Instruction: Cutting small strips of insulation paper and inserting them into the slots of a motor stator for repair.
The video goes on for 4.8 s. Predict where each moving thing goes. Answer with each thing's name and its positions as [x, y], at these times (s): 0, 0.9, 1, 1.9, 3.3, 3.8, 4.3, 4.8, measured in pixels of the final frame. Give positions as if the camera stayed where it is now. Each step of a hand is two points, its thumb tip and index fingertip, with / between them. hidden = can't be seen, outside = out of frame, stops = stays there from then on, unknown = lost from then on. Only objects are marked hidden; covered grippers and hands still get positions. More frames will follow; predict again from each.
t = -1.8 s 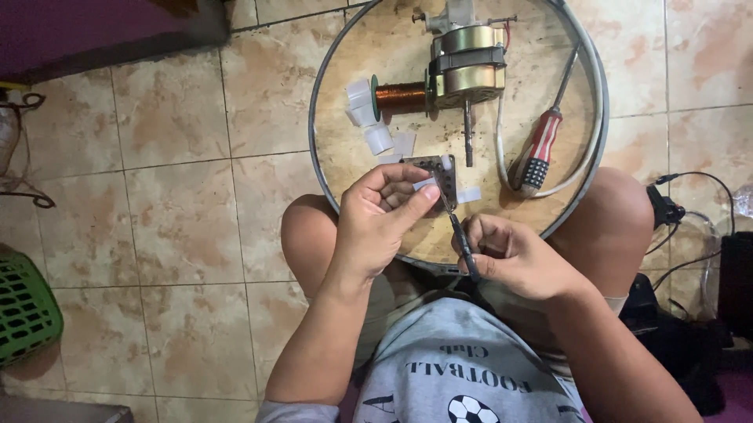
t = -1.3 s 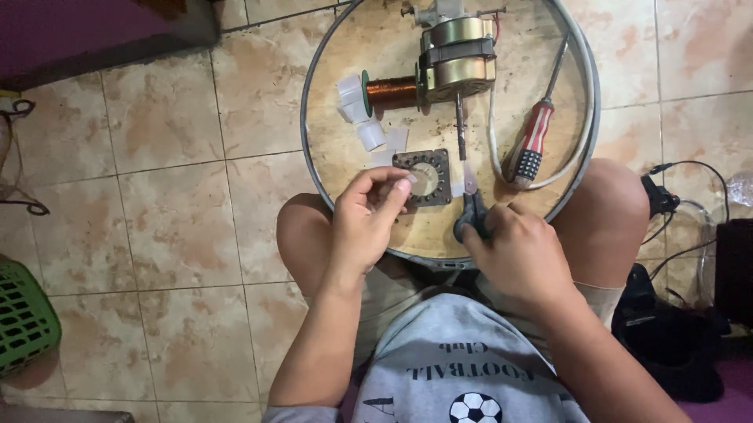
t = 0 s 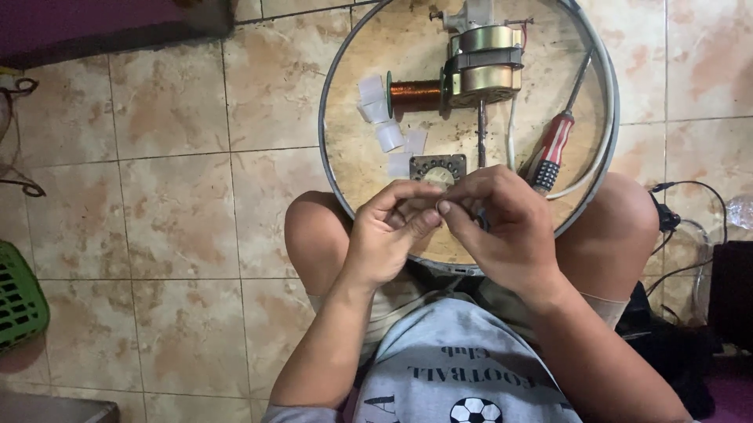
small white insulation paper strip: [438, 204] [434, 202] [435, 196] [457, 197] [430, 190] stops
left hand: [439, 213]/[437, 187] [429, 207]/[428, 198] [429, 199]/[428, 192] [438, 202]/[409, 152] [425, 208]/[413, 176] [427, 206]/[413, 176] [430, 211]/[414, 179] [426, 206]/[413, 175]
right hand: [444, 201]/[448, 196] [445, 207]/[446, 203] [435, 210]/[439, 195] [454, 201]/[465, 193] [433, 191]/[437, 183] [435, 193]/[439, 184] [435, 194]/[447, 200] [439, 189]/[440, 183]

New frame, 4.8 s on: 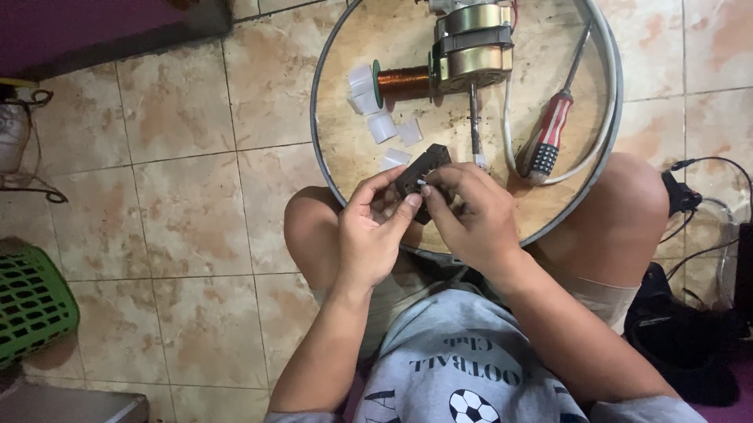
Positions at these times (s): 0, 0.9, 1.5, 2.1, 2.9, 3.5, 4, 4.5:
left hand: [419, 201]/[405, 170] [420, 194]/[402, 168] [423, 186]/[404, 158] [400, 172]/[398, 150] [407, 178]/[404, 154] [413, 187]/[409, 161] [413, 190]/[408, 166] [414, 191]/[411, 168]
right hand: [429, 184]/[429, 178] [424, 187]/[425, 178] [433, 193]/[429, 180] [431, 188]/[431, 175] [422, 195]/[416, 179] [429, 188]/[429, 181] [432, 188]/[426, 178] [422, 185]/[412, 180]

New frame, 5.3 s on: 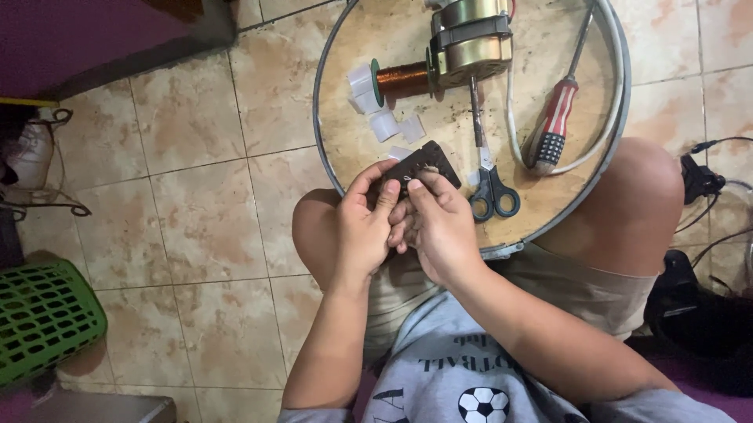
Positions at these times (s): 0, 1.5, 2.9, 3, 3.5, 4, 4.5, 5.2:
left hand: [392, 181]/[393, 161] [401, 179]/[398, 159] [401, 188]/[391, 166] [404, 184]/[395, 162] [401, 181]/[392, 160] [400, 181]/[395, 159] [408, 188]/[396, 157] [422, 195]/[403, 162]
right hand: [415, 180]/[413, 172] [419, 199]/[415, 175] [413, 182]/[413, 176] [415, 180]/[409, 174] [413, 181]/[411, 173] [410, 192]/[413, 171] [421, 178]/[426, 165] [429, 177]/[427, 166]

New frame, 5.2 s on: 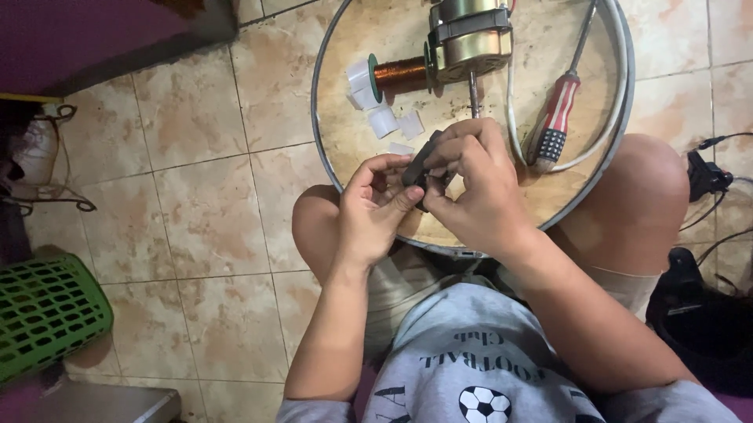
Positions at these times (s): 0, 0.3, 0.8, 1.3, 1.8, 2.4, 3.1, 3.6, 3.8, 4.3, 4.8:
left hand: [425, 191]/[406, 157] [420, 188]/[404, 159] [417, 181]/[401, 151] [422, 186]/[405, 153] [420, 186]/[405, 155] [417, 182]/[404, 168] [425, 191]/[413, 174] [435, 199]/[419, 174] [433, 205]/[415, 178] [431, 191]/[416, 171] [401, 173]/[396, 154]
right hand: [432, 172]/[430, 160] [428, 169]/[433, 163] [433, 178]/[446, 164] [433, 172]/[449, 164] [436, 171]/[460, 155] [434, 174]/[432, 160] [434, 174]/[448, 166] [431, 179]/[442, 182] [439, 175]/[440, 181] [467, 170]/[458, 161] [465, 203]/[481, 167]

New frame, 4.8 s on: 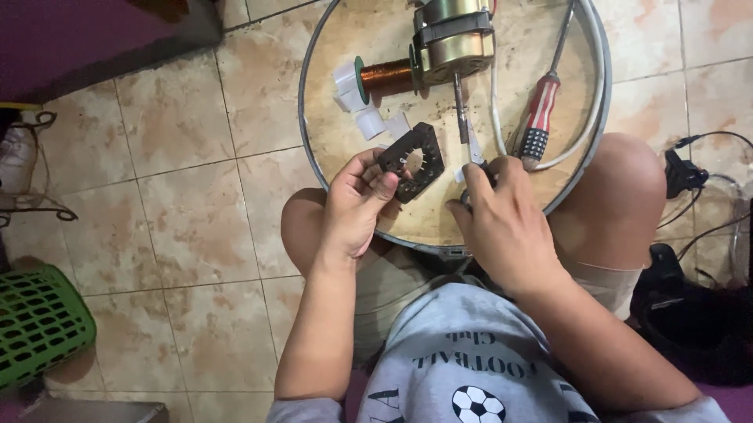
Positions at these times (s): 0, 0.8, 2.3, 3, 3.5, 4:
black-handled scissors: [479, 167] [462, 192] [431, 181] [445, 188] [416, 161] [391, 137]
square slotted metal stator core: [412, 162] [405, 163] [406, 161] [409, 168] [401, 181] [402, 162]
small white insulation paper strip: hidden hidden [400, 171] [395, 166] [392, 163] [348, 155]
left hand: [393, 174]/[388, 155] [390, 172]/[386, 154] [400, 171]/[390, 143] [385, 161]/[390, 151] [376, 152]/[388, 152] [346, 160]/[340, 140]
right hand: [456, 202]/[472, 167] [464, 204]/[460, 179] [428, 182]/[418, 173] [456, 194]/[437, 192] [415, 156]/[401, 145] [413, 134]/[416, 137]

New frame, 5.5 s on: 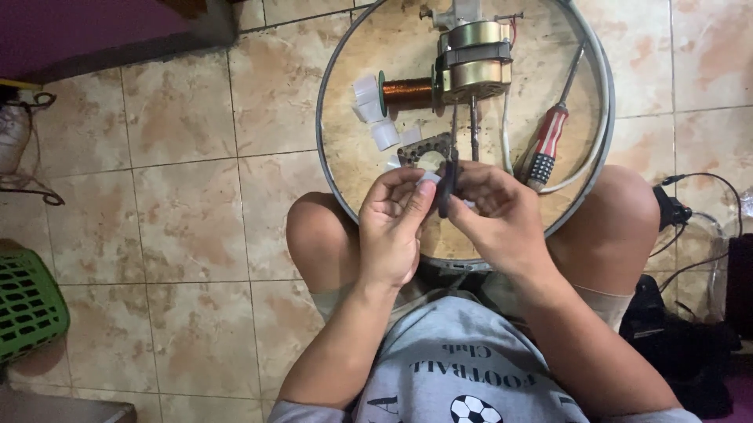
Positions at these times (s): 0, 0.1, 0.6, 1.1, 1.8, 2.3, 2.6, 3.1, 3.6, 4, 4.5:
black-handled scissors: [449, 170] [457, 179] [462, 192] [456, 224] [459, 223] [464, 217] [488, 202] [489, 193] [478, 175] [463, 167] [463, 167]
small white insulation paper strip: [429, 177] [435, 176] [426, 184] [432, 185] [437, 181] [445, 176] [438, 172] [418, 175] [412, 178] [425, 189] [425, 177]
left hand: [427, 188]/[419, 174] [426, 187]/[422, 174] [414, 190]/[412, 175] [426, 188]/[421, 172] [430, 186]/[426, 173] [444, 179]/[439, 171] [432, 173]/[431, 161] [418, 180]/[413, 165] [408, 184]/[404, 169] [414, 188]/[413, 173] [418, 186]/[414, 173]
right hand: [439, 199]/[450, 179] [448, 203]/[456, 181] [459, 220]/[462, 212] [460, 270]/[468, 256] [465, 266]/[473, 266] [467, 256]/[475, 263] [480, 243]/[504, 243] [488, 226]/[513, 232] [498, 204]/[500, 199] [426, 192]/[430, 185] [443, 184]/[441, 168]

